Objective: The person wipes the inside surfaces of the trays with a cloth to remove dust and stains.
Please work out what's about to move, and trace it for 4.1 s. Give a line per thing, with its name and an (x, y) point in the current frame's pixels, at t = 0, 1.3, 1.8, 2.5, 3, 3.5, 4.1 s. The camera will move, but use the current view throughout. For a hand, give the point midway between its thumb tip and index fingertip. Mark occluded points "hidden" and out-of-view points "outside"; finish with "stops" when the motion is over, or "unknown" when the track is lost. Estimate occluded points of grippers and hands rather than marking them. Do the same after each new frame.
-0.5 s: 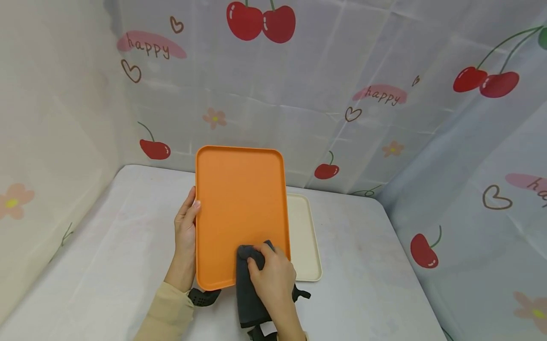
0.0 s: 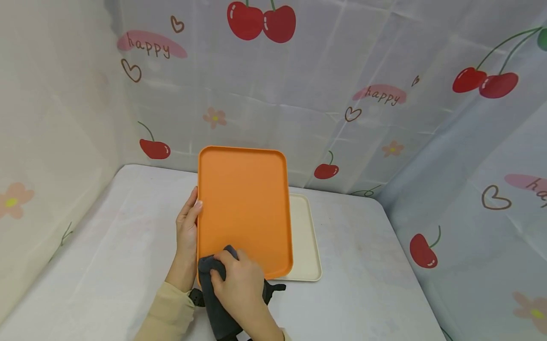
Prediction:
orange tray: (244, 216) (245, 216) (243, 215) (243, 216) (241, 216) (218, 217) (198, 225)
dark gray cloth: (222, 289) (230, 293) (267, 288) (289, 284) (297, 281) (333, 277) (352, 275)
left hand: (200, 193) (200, 192) (198, 191) (200, 192) (198, 193) (175, 191) (167, 196)
right hand: (217, 264) (225, 270) (264, 263) (288, 259) (298, 255) (335, 250) (355, 251)

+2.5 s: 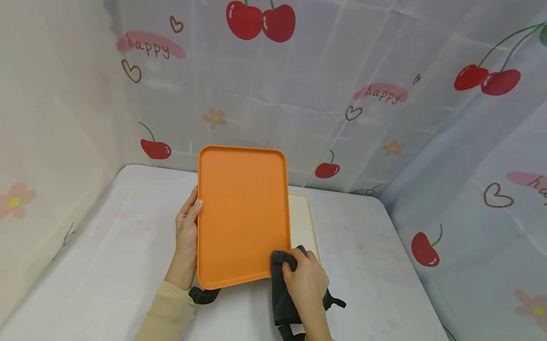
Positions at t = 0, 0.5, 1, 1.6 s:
orange tray: (244, 216) (242, 215) (219, 217) (199, 225)
dark gray cloth: (290, 283) (297, 281) (334, 276) (353, 274)
left hand: (201, 192) (198, 192) (176, 191) (168, 196)
right hand: (289, 259) (299, 254) (336, 249) (356, 250)

